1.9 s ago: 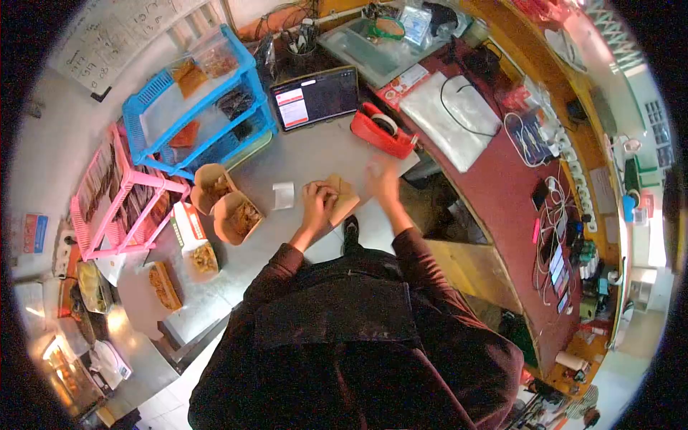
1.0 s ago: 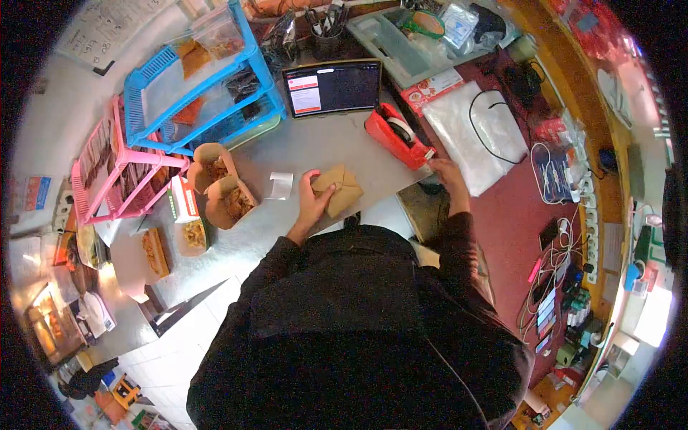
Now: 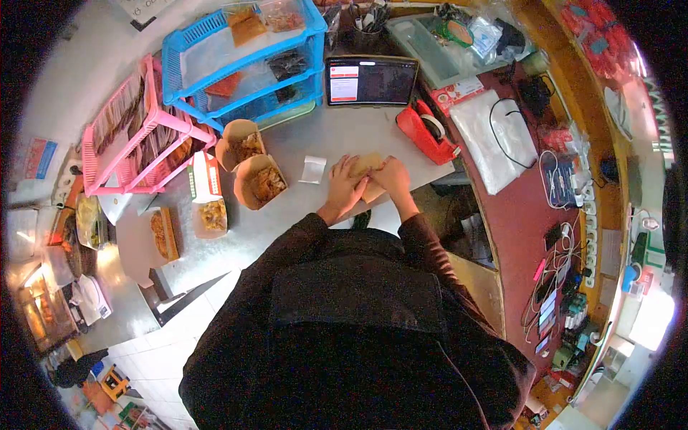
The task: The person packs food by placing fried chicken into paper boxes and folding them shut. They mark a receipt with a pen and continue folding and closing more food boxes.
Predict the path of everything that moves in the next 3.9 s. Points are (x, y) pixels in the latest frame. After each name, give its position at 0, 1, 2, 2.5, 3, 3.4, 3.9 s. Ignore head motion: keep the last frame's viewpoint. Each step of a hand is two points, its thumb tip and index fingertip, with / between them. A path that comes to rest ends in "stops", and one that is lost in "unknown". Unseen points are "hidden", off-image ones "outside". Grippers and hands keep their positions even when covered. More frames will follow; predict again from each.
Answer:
brown paper food box: (369, 176) (373, 175) (352, 127) stops
brown paper food box: (260, 182) (260, 182) (260, 182) (261, 181) (305, 187) (305, 186) (316, 202)
white paper receipt: (313, 170) (313, 170) (319, 152) (283, 131) stops
left hand: (366, 181)/(364, 163) (358, 158)/(354, 157) (313, 169)/(315, 158) (233, 201)/(236, 193) (286, 208)/(281, 196) (297, 195)/(278, 180) (316, 215)/(299, 182)
right hand: (372, 171)/(383, 165) (383, 190)/(395, 163) (338, 162)/(339, 149) (278, 161)/(283, 155) (323, 173)/(327, 170) (310, 181)/(314, 166) (304, 188)/(294, 181)

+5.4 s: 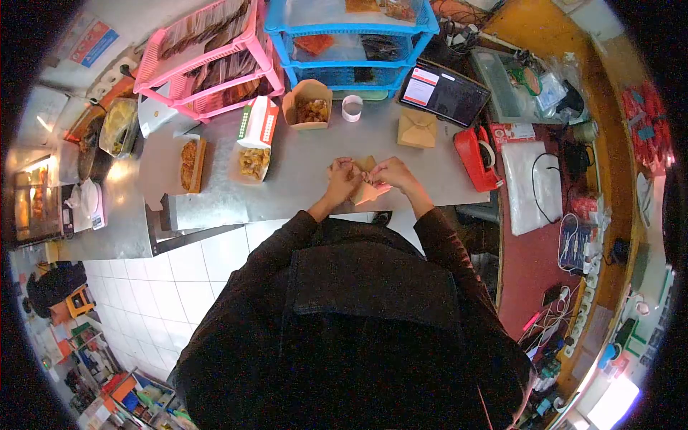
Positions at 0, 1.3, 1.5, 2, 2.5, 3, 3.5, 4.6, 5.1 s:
brown paper food box: (368, 182) (365, 176) (373, 174) (382, 173) (382, 171) (378, 173) (378, 173) (431, 124) (431, 124)
brown paper food box: (307, 106) (307, 106) (307, 106) (307, 106) (307, 106) (307, 106) (307, 106) (336, 167) (345, 176)
left hand: (362, 176)/(356, 170) (366, 185)/(349, 161) (372, 180)/(364, 158) (375, 175)/(375, 151) (370, 152)/(357, 130) (380, 160)/(375, 159) (373, 160)/(367, 154) (316, 169)/(316, 151) (337, 178)/(325, 161)
right hand: (371, 178)/(372, 179) (360, 182)/(354, 163) (407, 164)/(410, 154) (495, 168)/(493, 172) (495, 199)/(498, 201) (380, 172)/(384, 169) (387, 185)/(402, 178) (373, 150)/(384, 120) (343, 171)/(346, 159)

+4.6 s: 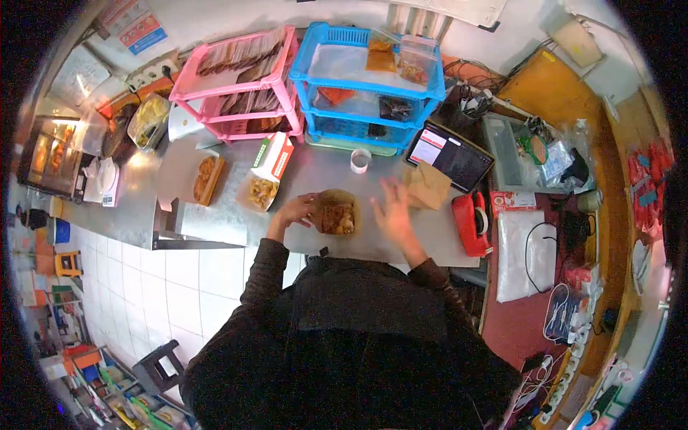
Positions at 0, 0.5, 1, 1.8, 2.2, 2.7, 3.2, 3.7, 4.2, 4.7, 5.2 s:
brown paper food box: (335, 213) (341, 222) (350, 239) (353, 235) stops
left hand: (316, 211)/(320, 194) (333, 224)/(327, 206) (344, 249)/(346, 216) (346, 240)/(349, 213) (347, 232)/(349, 220) (348, 229)/(347, 222) (344, 228)/(346, 222) (344, 227)/(346, 223) (344, 228)/(342, 224) (347, 233)/(348, 222) (350, 234)/(350, 220)
right hand: (369, 204)/(384, 178) (339, 218)/(345, 207) (342, 215)/(337, 209) (359, 234)/(357, 225) (356, 228)/(358, 223) (353, 228)/(356, 222) (352, 227)/(354, 222) (349, 227)/(351, 223) (348, 227)/(351, 223) (355, 226)/(355, 222) (353, 223)/(358, 220)

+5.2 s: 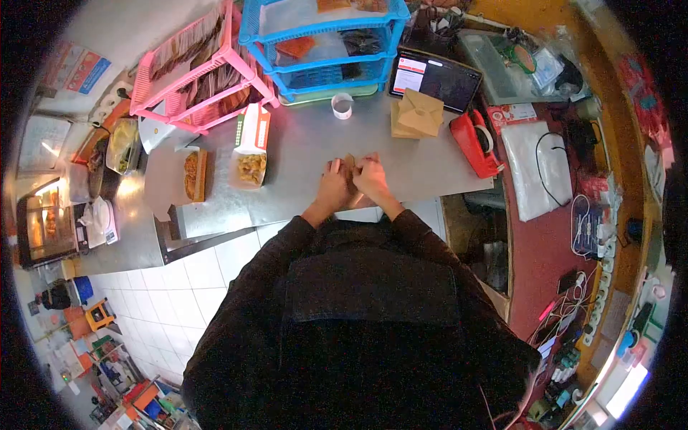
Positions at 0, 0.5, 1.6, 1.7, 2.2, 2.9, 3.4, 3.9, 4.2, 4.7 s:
brown paper food box: (354, 181) (362, 182) (386, 172) (388, 172) (379, 174) (375, 174) (425, 105) (432, 106) stops
white printed clamshell box: (251, 147) (251, 147) (251, 147) (251, 147) (251, 147) (251, 147) (259, 146) (277, 159) (280, 164) (287, 177)
left hand: (352, 183)/(348, 168) (353, 178)/(353, 171) (366, 155)/(358, 146) (380, 156)/(372, 145) (378, 161)/(379, 154) (321, 146)/(316, 141) (256, 124)/(237, 107) (257, 139)/(248, 129) (249, 160)/(249, 141) (268, 196)/(265, 180)
right hand: (352, 171)/(357, 167) (461, 159)/(467, 153) (465, 182)/(466, 179) (426, 179)/(423, 172) (383, 172)/(391, 170) (375, 179)/(377, 154) (421, 125)/(422, 79) (279, 145)/(285, 125) (293, 142)/(293, 138) (304, 184)/(300, 173)

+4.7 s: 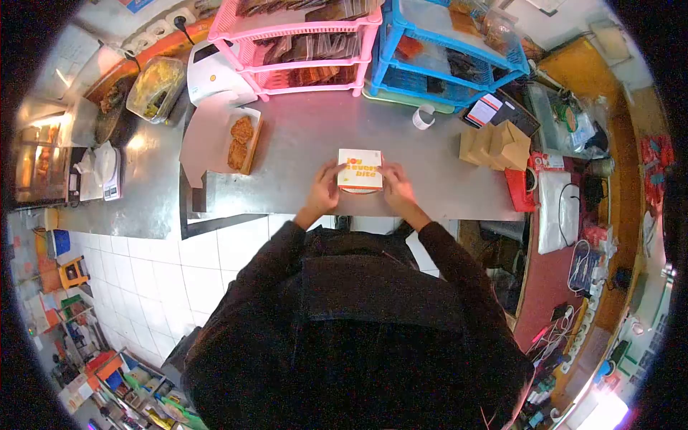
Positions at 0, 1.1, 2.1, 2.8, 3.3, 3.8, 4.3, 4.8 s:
white printed clamshell box: (360, 171) (361, 171) (367, 169) (389, 183) (604, 306) (586, 352) (606, 341) (565, 179)
left hand: (341, 186)/(344, 169) (350, 173)/(352, 183) (354, 170)/(358, 174) (393, 190)/(384, 176) (605, 309)/(633, 283) (601, 356)/(612, 371) (612, 324)/(627, 327) (576, 180)/(569, 174)
right hand: (383, 183)/(381, 171) (364, 184)/(363, 182) (373, 182)/(365, 187) (438, 185)/(439, 184) (535, 198)/(534, 203) (531, 209)/(527, 210) (538, 228)/(534, 228) (579, 227)/(578, 231)

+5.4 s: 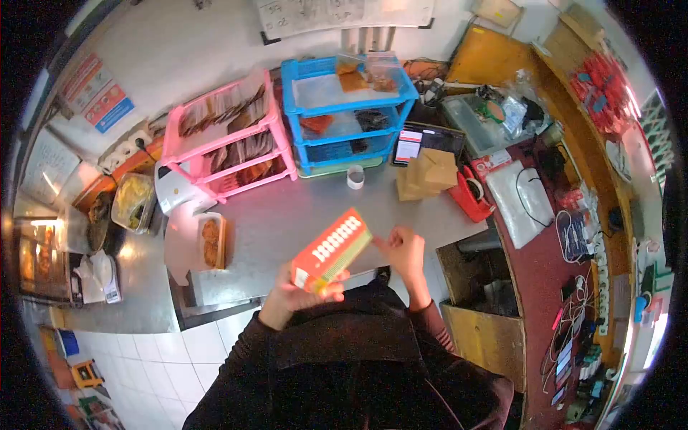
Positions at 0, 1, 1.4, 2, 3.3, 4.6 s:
white printed clamshell box: (331, 252) (342, 233) (351, 228) (355, 228) (339, 235) (373, 185)
long fried chicken box: (211, 242) (211, 242) (211, 242) (211, 242) (211, 242) (290, 253)
white paper receipt: (356, 176) (337, 225) (340, 221) (343, 223) (338, 230) (375, 184)
left hand: (297, 273)/(338, 255) (342, 238)/(338, 224) (346, 241)/(339, 223) (344, 242)/(338, 221) (343, 248)/(324, 217) (262, 268)/(246, 251)
right hand: (370, 244)/(392, 244) (352, 244)/(359, 244) (486, 198)/(490, 198) (500, 216)/(498, 215) (352, 228)/(368, 214) (310, 222)/(312, 205)

